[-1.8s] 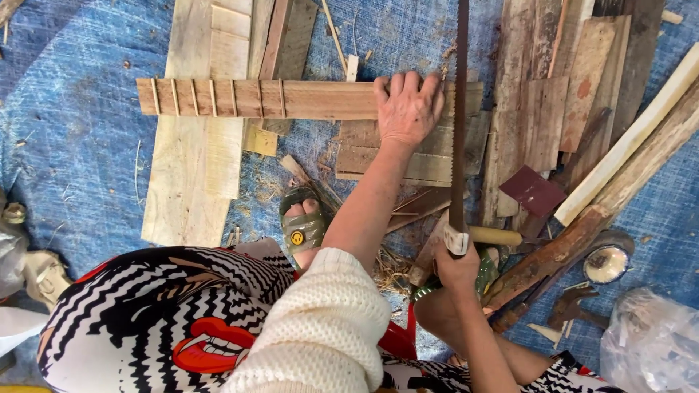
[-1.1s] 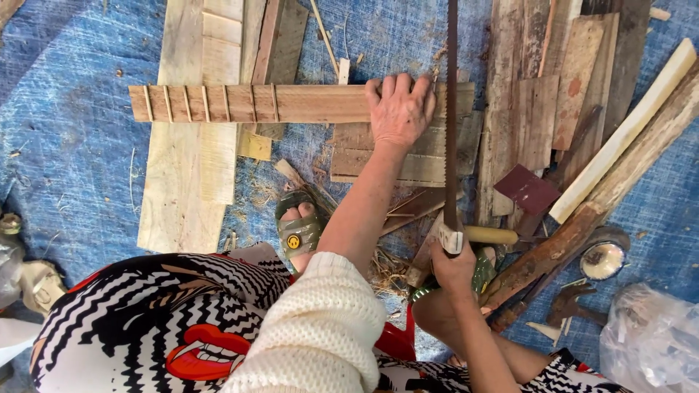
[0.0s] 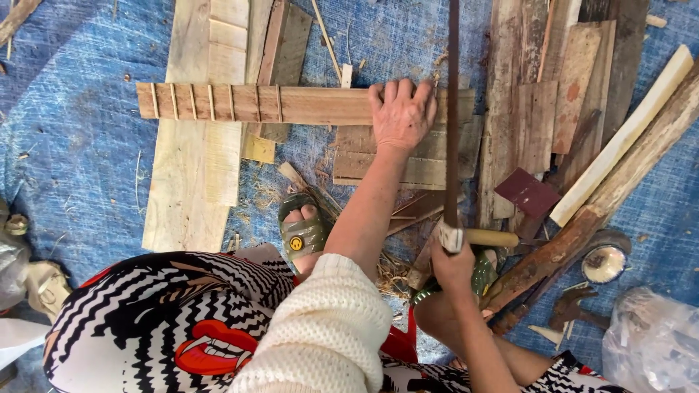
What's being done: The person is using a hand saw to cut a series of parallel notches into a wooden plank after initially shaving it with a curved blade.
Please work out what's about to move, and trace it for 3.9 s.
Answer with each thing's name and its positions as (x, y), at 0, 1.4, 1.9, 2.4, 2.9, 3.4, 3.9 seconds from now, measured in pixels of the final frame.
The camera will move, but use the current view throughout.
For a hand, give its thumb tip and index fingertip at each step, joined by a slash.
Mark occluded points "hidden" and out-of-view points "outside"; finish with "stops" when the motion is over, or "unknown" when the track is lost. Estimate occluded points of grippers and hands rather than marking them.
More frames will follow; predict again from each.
hand saw with rusty blade: (452, 134) (443, 98) (449, 119) (450, 122) (448, 125) (451, 109) (451, 136)
right hand: (431, 237)/(447, 224) (431, 194)/(460, 176) (433, 215)/(450, 205) (441, 224)/(458, 208) (438, 220)/(453, 205) (438, 205)/(448, 194) (447, 236)/(460, 218)

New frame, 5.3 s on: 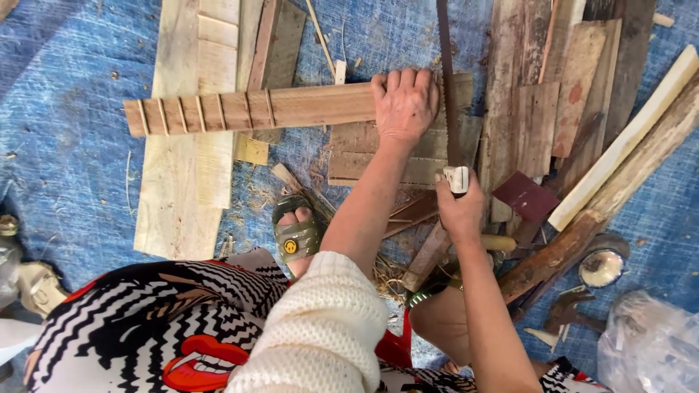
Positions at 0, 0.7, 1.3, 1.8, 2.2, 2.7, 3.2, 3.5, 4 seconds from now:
hand saw with rusty blade: (449, 90) (449, 114) (454, 99) (452, 120) (446, 129) (448, 135) (449, 140) (445, 97) (446, 101)
right hand: (441, 186)/(448, 179) (438, 216)/(449, 206) (442, 193)/(457, 181) (445, 222)/(461, 204) (445, 231)/(463, 212) (442, 235)/(457, 216) (441, 240)/(454, 225) (439, 191)/(452, 179) (437, 199)/(454, 187)

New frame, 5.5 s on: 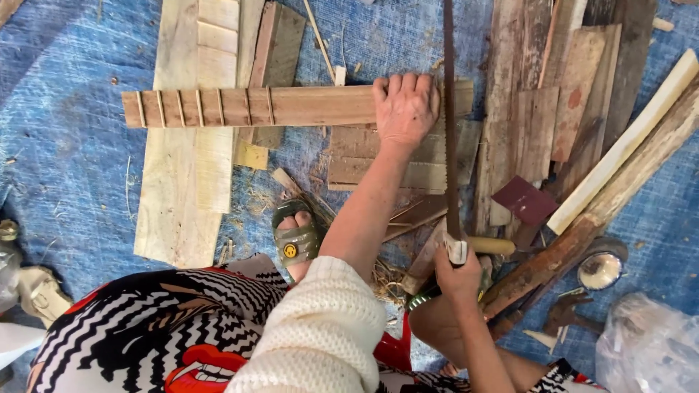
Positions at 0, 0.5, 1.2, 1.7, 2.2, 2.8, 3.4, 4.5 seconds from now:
hand saw with rusty blade: (450, 144) (454, 106) (448, 151) (452, 150) (451, 148) (453, 150) (451, 133) (450, 155)
right hand: (440, 244)/(457, 234) (438, 204)/(462, 192) (442, 255)/(453, 244) (447, 259)/(459, 243) (440, 249)/(456, 235) (440, 255)/(451, 243) (444, 235)/(455, 220) (439, 260)/(453, 244)

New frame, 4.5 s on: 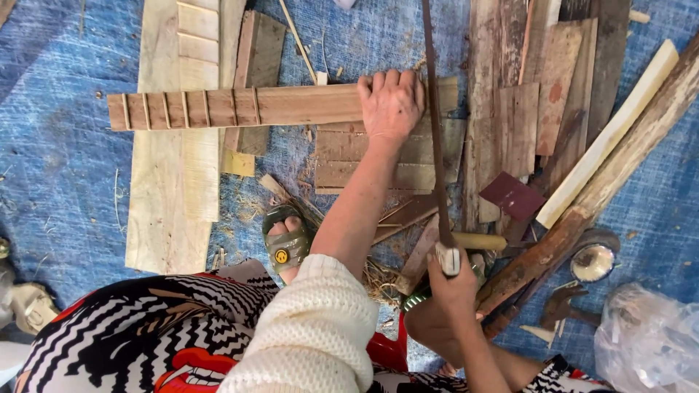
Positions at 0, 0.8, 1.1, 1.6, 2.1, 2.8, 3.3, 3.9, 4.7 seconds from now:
hand saw with rusty blade: (438, 151) (436, 99) (441, 137) (443, 141) (440, 147) (439, 113) (440, 124) (439, 102) (439, 104)
right hand: (431, 255)/(445, 239) (424, 199)/(442, 189) (433, 242)/(444, 230) (435, 250)/(445, 237) (430, 256)/(444, 241) (433, 217)/(442, 206) (434, 231)/(441, 223) (431, 207)/(440, 197) (428, 211)/(435, 199)

